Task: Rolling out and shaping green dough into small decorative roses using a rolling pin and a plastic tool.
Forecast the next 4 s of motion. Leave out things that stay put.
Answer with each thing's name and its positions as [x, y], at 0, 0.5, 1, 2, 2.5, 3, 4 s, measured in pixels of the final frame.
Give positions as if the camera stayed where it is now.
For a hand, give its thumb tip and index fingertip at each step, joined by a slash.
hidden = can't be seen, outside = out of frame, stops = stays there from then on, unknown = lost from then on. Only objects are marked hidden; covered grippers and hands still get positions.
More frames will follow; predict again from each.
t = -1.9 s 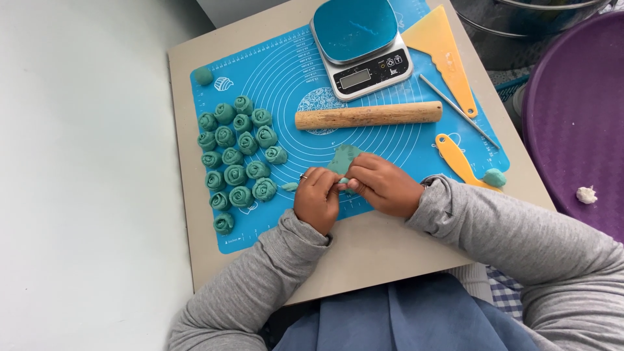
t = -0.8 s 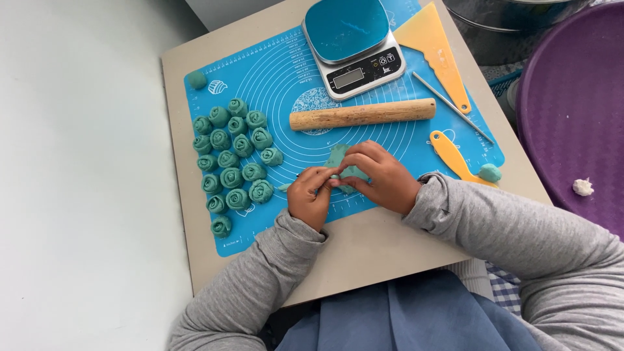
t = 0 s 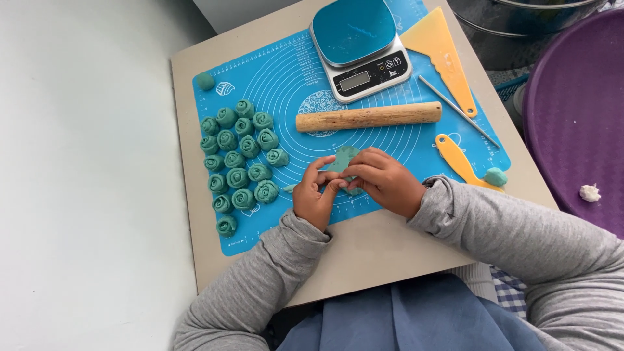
left hand: [342, 176]/[332, 157] [352, 181]/[347, 171] [343, 182]/[343, 176] [339, 173]/[349, 168] [326, 170]/[339, 162] [329, 170]/[339, 162] [331, 171]/[341, 164]
right hand: [346, 182]/[344, 175] [350, 176]/[349, 178] [354, 182]/[336, 185] [352, 173]/[349, 179] [353, 169]/[352, 173] [355, 161]/[347, 157] [357, 160]/[351, 164]

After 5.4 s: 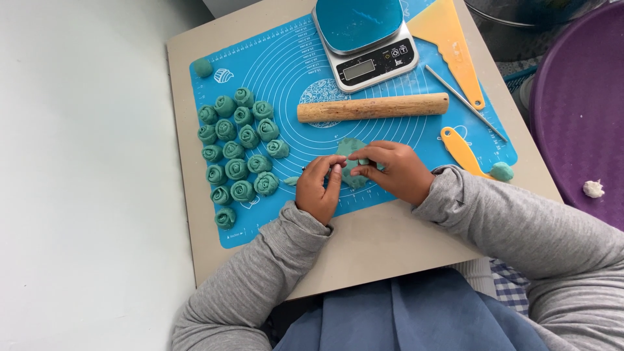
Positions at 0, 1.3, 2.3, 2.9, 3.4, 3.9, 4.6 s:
right hand: [353, 167]/[350, 155] [359, 151]/[359, 152] [356, 172]/[365, 164] [362, 155]/[364, 165] [356, 160]/[355, 161] [362, 149]/[359, 147] [356, 165]/[354, 157]

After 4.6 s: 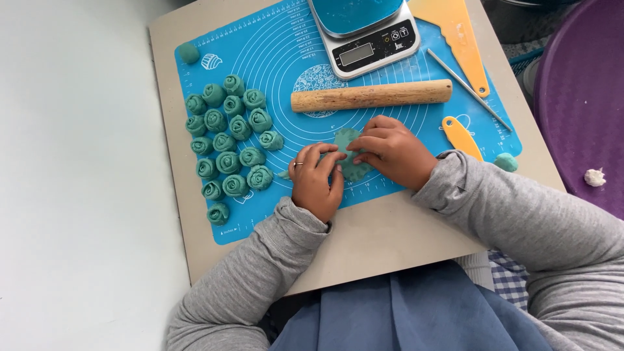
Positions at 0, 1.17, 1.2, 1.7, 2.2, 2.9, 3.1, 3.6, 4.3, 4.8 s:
small orange plastic scraper: [469, 147] [469, 147] [469, 147] [469, 147] [469, 147] [458, 161] [459, 164] [459, 153] [382, 125] [380, 131]
left hand: [336, 167]/[345, 159] [341, 178]/[356, 159] [341, 178]/[356, 159] [333, 176]/[344, 157] [315, 173]/[326, 149] [369, 213]/[377, 198] [369, 211]/[377, 197] [370, 210]/[379, 197] [358, 191]/[353, 158] [356, 188]/[355, 158]
right hand: [354, 157]/[352, 149] [371, 151]/[353, 146] [371, 152]/[354, 148] [439, 107]/[434, 94] [451, 156]/[461, 123] [447, 160]/[454, 136] [445, 157]/[453, 133] [450, 140]/[447, 136] [368, 127]/[372, 120] [376, 131]/[382, 123]

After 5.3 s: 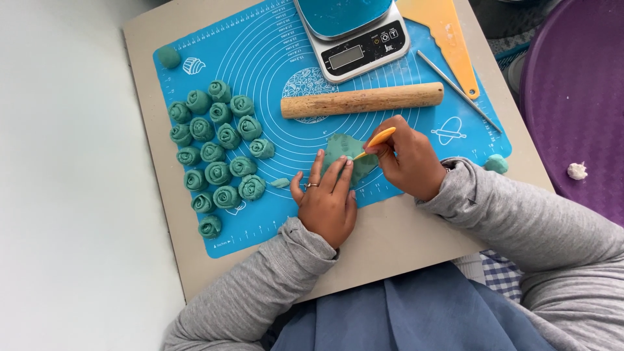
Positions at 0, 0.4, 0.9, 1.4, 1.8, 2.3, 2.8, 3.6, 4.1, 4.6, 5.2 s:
small orange plastic scraper: [373, 144] [368, 148] [387, 132] [412, 106] [332, 116] [346, 127] [340, 134] [336, 128] [332, 140] [326, 160] [318, 170]
left hand: [349, 191]/[352, 163] [351, 193]/[352, 164] [350, 192]/[352, 165] [351, 192]/[349, 165] [343, 191]/[345, 166] [347, 192]/[347, 168] [348, 192]/[349, 167] [349, 193]/[349, 169] [373, 217]/[373, 195] [368, 209]/[348, 182] [366, 208]/[347, 191]
right hand: [370, 141]/[374, 138] [364, 147]/[368, 151] [385, 129]/[390, 122] [404, 96]/[415, 68] [325, 120]/[326, 91] [335, 134]/[335, 109] [331, 151]/[333, 130] [331, 137]/[328, 126] [331, 140]/[328, 141] [325, 160]/[325, 156] [318, 174]/[313, 169]

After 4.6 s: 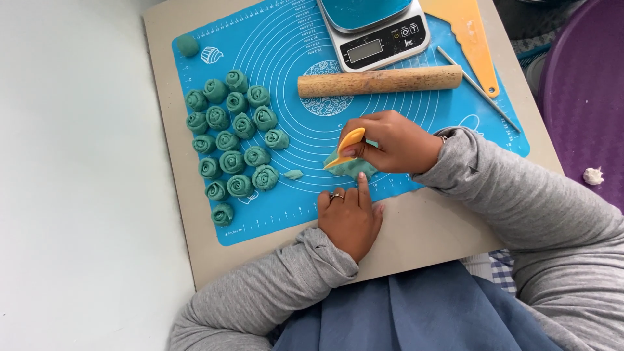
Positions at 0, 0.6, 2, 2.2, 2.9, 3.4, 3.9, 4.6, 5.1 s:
small orange plastic scraper: [346, 149] [336, 160] [397, 163] [394, 162] [382, 164] [391, 174] [418, 160] [438, 184] [438, 184]
flattened green dough sheet: [353, 163] [353, 163] [353, 163] [353, 163] [353, 163] [353, 163] [353, 163] [363, 150] [362, 151]
left hand: [381, 203]/[362, 175] [379, 202]/[361, 184] [376, 192]/[348, 167] [374, 190]/[347, 164] [360, 186]/[364, 153] [357, 187]/[363, 152] [392, 218]/[390, 191] [392, 212]/[385, 190] [393, 211]/[385, 191]
right hand: [342, 151]/[342, 147] [334, 165]/[329, 160] [393, 152]/[388, 153] [390, 151]/[388, 150] [366, 156]/[372, 151] [373, 164]/[377, 161] [405, 170]/[421, 163] [393, 161]/[388, 143] [395, 160]/[388, 155]

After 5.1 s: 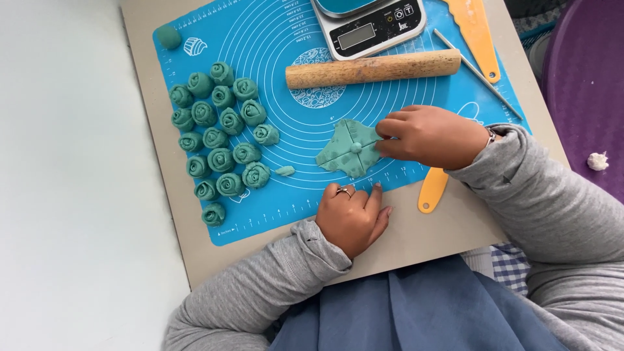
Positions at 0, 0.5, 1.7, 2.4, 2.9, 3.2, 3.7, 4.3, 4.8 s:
left hand: [388, 208]/[380, 187] [372, 192]/[359, 169] [355, 152]/[352, 143] [344, 146]/[344, 131] [354, 151]/[353, 123] [355, 153]/[356, 125] [351, 153]/[353, 128] [351, 150]/[353, 125] [354, 148]/[353, 124]
right hand: [390, 154]/[383, 149] [380, 147]/[375, 140] [369, 146]/[364, 137] [367, 136]/[362, 133] [368, 137]/[365, 132] [369, 132]/[368, 125] [372, 144]/[362, 137] [369, 149]/[360, 131] [366, 152]/[357, 133]

